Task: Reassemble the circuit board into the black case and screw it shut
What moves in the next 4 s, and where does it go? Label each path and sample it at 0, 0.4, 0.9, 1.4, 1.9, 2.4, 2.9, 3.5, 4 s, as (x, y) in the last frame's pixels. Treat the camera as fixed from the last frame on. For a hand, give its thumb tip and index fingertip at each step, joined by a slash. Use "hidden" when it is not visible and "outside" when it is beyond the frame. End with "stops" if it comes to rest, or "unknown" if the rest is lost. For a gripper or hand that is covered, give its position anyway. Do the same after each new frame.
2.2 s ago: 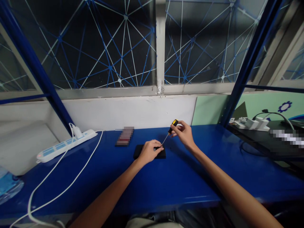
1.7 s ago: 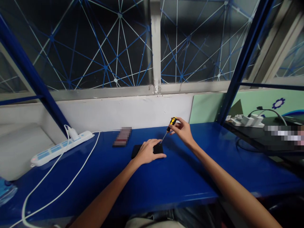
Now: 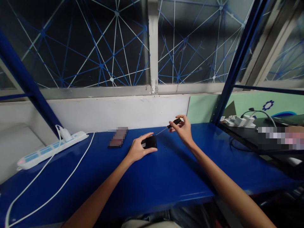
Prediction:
black and yellow screwdriver: (169, 127) (169, 131) (170, 140) stops
black rectangular case: (144, 145) (143, 148) (141, 151) stops
left hand: (157, 149)/(154, 133) (157, 153)/(156, 137) (158, 157)/(157, 141) stops
right hand: (171, 122)/(176, 118) (171, 126)/(174, 126) (172, 138)/(176, 140) (170, 139)/(175, 143) (170, 139)/(176, 143) (171, 139)/(177, 142) (171, 141)/(175, 142) (171, 140)/(175, 142) (171, 140)/(173, 140)

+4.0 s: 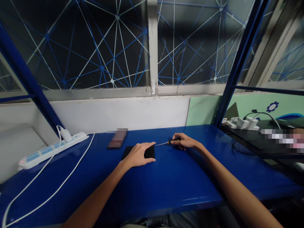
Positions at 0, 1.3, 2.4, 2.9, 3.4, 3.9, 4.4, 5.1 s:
black and yellow screwdriver: (169, 142) (169, 143) (168, 144) (169, 145) (169, 144) (178, 143) (178, 145) (171, 147)
left hand: (156, 160)/(157, 143) (156, 160)/(157, 143) (156, 160)/(157, 143) (157, 160)/(157, 143) (156, 160)/(157, 141) (156, 160)/(157, 142) (156, 161)/(157, 143) (158, 157)/(158, 156)
right hand: (171, 142)/(173, 142) (170, 140)/(176, 144) (171, 146)/(173, 144) (169, 144)/(174, 149) (169, 139)/(177, 146) (179, 138)/(182, 143) (179, 139)/(182, 144) (170, 139)/(177, 147)

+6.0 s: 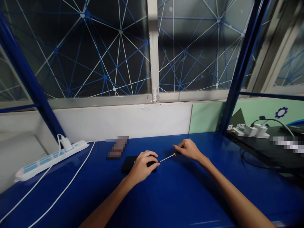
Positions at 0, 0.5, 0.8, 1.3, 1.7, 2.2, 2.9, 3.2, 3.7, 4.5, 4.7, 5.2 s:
black and yellow screwdriver: (174, 155) (174, 154) (175, 152) (174, 154) (172, 154) (172, 157) (175, 161) stops
left hand: (159, 163)/(159, 165) (159, 163)/(160, 164) (159, 162)/(160, 165) (158, 162)/(160, 164) (157, 163)/(159, 164) (158, 163)/(160, 165) (161, 168)/(163, 164) (160, 176)/(160, 154) (160, 173)/(161, 156) stops
right hand: (173, 146)/(184, 154) (173, 145)/(185, 152) (173, 144)/(185, 153) (172, 145)/(184, 154) (171, 146)/(181, 157) (172, 157)/(177, 159) (176, 161)/(180, 165) (179, 162)/(181, 166) (175, 163)/(179, 167) (175, 171)/(179, 168) (176, 171)/(177, 167) (174, 169)/(176, 166)

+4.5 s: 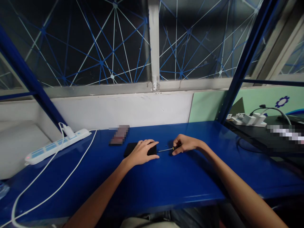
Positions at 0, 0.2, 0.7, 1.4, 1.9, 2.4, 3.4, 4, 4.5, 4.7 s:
right hand: (173, 155)/(177, 153) (174, 155)/(175, 152) (173, 153)/(174, 151) (172, 155)/(174, 150) (171, 152)/(173, 152) (170, 148)/(175, 152) (172, 154)/(174, 151) stops

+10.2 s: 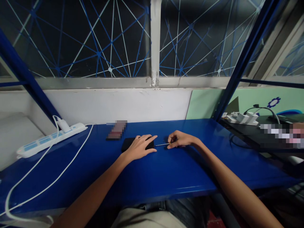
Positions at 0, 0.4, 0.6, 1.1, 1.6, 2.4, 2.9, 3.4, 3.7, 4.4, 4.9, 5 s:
black and yellow screwdriver: (170, 144) (169, 143) (169, 144) (169, 143) (169, 143) (169, 143) (169, 143) (169, 144) (173, 137) (177, 139) (174, 141) (172, 142)
left hand: (157, 150)/(158, 136) (157, 150)/(158, 136) (157, 150)/(158, 136) (157, 150)/(158, 136) (157, 150)/(158, 136) (157, 150)/(158, 136) (157, 150)/(158, 137) (157, 150)/(158, 136) (157, 149)/(158, 136) (157, 149)/(158, 136) (160, 149)/(160, 143) (160, 148)/(159, 146)
right hand: (168, 148)/(171, 147) (167, 143)/(172, 148) (167, 145)/(171, 147) (167, 142)/(171, 147) (168, 145)/(172, 146) (168, 144)/(172, 147) (168, 147)/(172, 146) (167, 143)/(172, 149) (172, 136)/(178, 141) (177, 137)/(181, 142) (172, 140)/(176, 145) (171, 140)/(175, 146)

